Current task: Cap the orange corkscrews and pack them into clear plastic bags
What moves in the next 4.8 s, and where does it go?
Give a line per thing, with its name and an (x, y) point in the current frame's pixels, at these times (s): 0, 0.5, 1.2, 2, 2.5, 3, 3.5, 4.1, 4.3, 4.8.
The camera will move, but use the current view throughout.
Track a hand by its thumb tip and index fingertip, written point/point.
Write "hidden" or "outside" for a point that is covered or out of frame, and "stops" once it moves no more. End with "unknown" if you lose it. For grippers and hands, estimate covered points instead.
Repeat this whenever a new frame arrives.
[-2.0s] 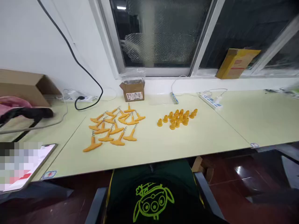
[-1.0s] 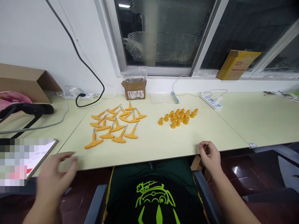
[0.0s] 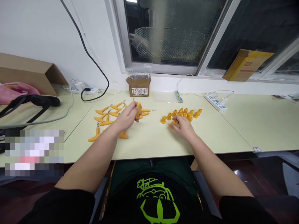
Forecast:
orange T-handle corkscrew: (140, 111) (143, 106) (148, 112) (145, 111) (146, 112) (147, 113) (146, 110) stops
orange corkscrew cap: (175, 122) (168, 105) (160, 113) (158, 112) (159, 112) (159, 114) (159, 111) stops
left hand: (140, 108)/(140, 110) (145, 104)/(141, 105) (156, 113)/(148, 110) (154, 113)/(145, 110) (155, 113)/(146, 110) (157, 116)/(150, 113) (153, 110)/(152, 112) (155, 112)/(150, 113) (153, 110)/(148, 112) (153, 114)/(149, 111)
right hand: (172, 123)/(173, 120) (165, 105)/(168, 102) (160, 110)/(160, 111) (160, 107)/(160, 113) (158, 111)/(159, 111) (159, 108)/(161, 114) (158, 112)/(158, 112) (157, 114)/(158, 114) stops

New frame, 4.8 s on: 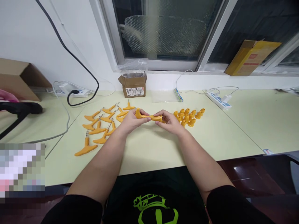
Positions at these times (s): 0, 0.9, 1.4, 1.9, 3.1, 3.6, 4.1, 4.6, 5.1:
orange T-handle corkscrew: (141, 115) (153, 110) stops
orange T-handle corkscrew: hidden (138, 112) (140, 116) (136, 112) (142, 116) (141, 116) (144, 120) (140, 116) (141, 115)
orange corkscrew cap: hidden (163, 122) (163, 121) (164, 113) (158, 117) (158, 119) (159, 122) (156, 118) (154, 121)
left hand: (151, 119)/(147, 116) (154, 117)/(153, 113) (140, 119)/(142, 119) (134, 105)/(135, 107) (153, 118)/(142, 114) (152, 120)/(141, 116) (156, 125)/(145, 122) (153, 120)/(142, 116) (148, 116)/(139, 110)
right hand: (156, 122)/(155, 117) (162, 123)/(161, 118) (162, 124)/(162, 122) (162, 114)/(165, 109) (158, 120)/(157, 115) (156, 121)/(156, 117) (156, 116)/(158, 122) (158, 116)/(158, 117) (156, 120)/(158, 118)

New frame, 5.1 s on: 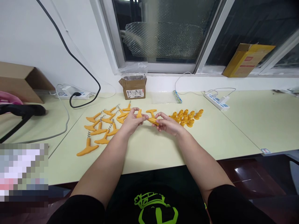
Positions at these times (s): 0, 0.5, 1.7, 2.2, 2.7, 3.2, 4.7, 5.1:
orange T-handle corkscrew: hidden hidden (130, 119) (133, 114) (139, 112) (142, 114) (163, 109) (159, 112)
orange corkscrew cap: (154, 121) (146, 125) (145, 120) stops
orange corkscrew cap: hidden (168, 120) (168, 119) (162, 118) (166, 110) (159, 115) (163, 116) (161, 120)
left hand: (148, 117)/(139, 111) (148, 119)/(138, 111) (135, 124)/(133, 121) (137, 117)/(135, 114) (146, 113)/(145, 113) (150, 114)/(147, 116) (135, 119)/(134, 114) (129, 121)/(129, 114)
right hand: (156, 120)/(157, 118) (149, 125)/(151, 122) (170, 118)/(168, 117) (161, 122)/(161, 118) (164, 111)/(166, 107) (157, 118)/(158, 114) (161, 118)/(159, 114) (160, 124)/(157, 120)

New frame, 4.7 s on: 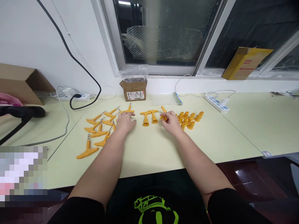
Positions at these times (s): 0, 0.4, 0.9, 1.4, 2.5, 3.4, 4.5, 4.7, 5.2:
orange T-handle corkscrew: (123, 121) (125, 120) (127, 118) (128, 111) (141, 115) (145, 117) (146, 119) (145, 120) (147, 122)
orange corkscrew cap: (175, 117) (175, 117) (175, 117) (175, 117) (167, 117) (162, 119) (160, 120) (159, 122) (161, 126)
left hand: (136, 121)/(135, 116) (130, 123)/(130, 116) (125, 125)/(128, 117) (131, 112)/(128, 108) (143, 112)/(140, 108) (152, 120)/(148, 113) (156, 122)/(145, 118) (156, 123)/(146, 118) (158, 126)/(147, 120)
right hand: (162, 120)/(160, 116) (161, 125)/(157, 122) (161, 122)/(159, 117) (174, 116)/(174, 116) (162, 118)/(163, 115) (160, 122)/(159, 118) (157, 122)/(159, 121) (157, 120)/(159, 123) (159, 122)/(158, 126)

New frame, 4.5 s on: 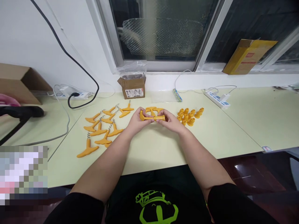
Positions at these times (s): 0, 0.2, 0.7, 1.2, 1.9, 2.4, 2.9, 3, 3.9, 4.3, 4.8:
orange T-handle corkscrew: (144, 117) (144, 118) (146, 121) (160, 111) (164, 113) (165, 112) stops
orange T-handle corkscrew: hidden hidden hidden hidden (122, 115) (122, 114) (121, 104) (123, 105) (137, 111) (143, 113) (144, 117)
orange corkscrew cap: (159, 118) (158, 120) (160, 124) (169, 116) (166, 120) stops
orange corkscrew cap: (179, 118) (179, 118) (179, 118) (179, 118) (179, 118) (179, 118) (178, 119) (178, 119) (162, 114) (160, 115) (160, 118)
left hand: (155, 120)/(144, 116) (155, 121)/(144, 116) (157, 124)/(146, 118) (133, 114)/(130, 110) (127, 119)/(125, 113) (122, 117)/(123, 113) (115, 103)/(117, 101) (118, 103)/(120, 102) (139, 110)/(135, 108) (148, 112)/(146, 112) (155, 120)/(147, 116)
right hand: (156, 120)/(158, 118) (156, 118)/(159, 121) (158, 120)/(157, 124) (163, 116)/(165, 111) (166, 123)/(164, 117) (164, 124)/(164, 116) (176, 118)/(178, 117) (177, 120)/(178, 119) (161, 117)/(162, 113) (158, 118)/(160, 114) (157, 118)/(159, 118)

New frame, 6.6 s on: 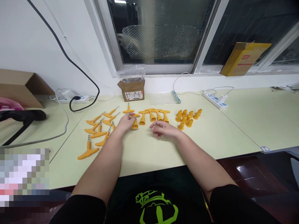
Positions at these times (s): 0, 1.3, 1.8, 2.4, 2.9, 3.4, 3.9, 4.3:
orange T-handle corkscrew: (128, 110) (128, 110) (129, 109) (120, 99) (135, 113) (142, 116) (144, 119) (146, 122)
orange corkscrew cap: (181, 126) (181, 126) (181, 125) (181, 126) (167, 113) (162, 115) (160, 119) (161, 124)
left hand: (137, 120)/(135, 115) (143, 122)/(145, 117) (129, 114)/(132, 109) (120, 101)/(120, 99) (134, 106)/(135, 110) (150, 118)/(143, 116) (155, 121)/(146, 119) (158, 125)/(148, 123)
right hand: (151, 130)/(151, 129) (151, 137)/(150, 133) (178, 119)/(178, 116) (178, 127)/(178, 125) (165, 116)/(171, 112) (162, 119)/(162, 115) (157, 123)/(157, 119) (158, 119)/(157, 122)

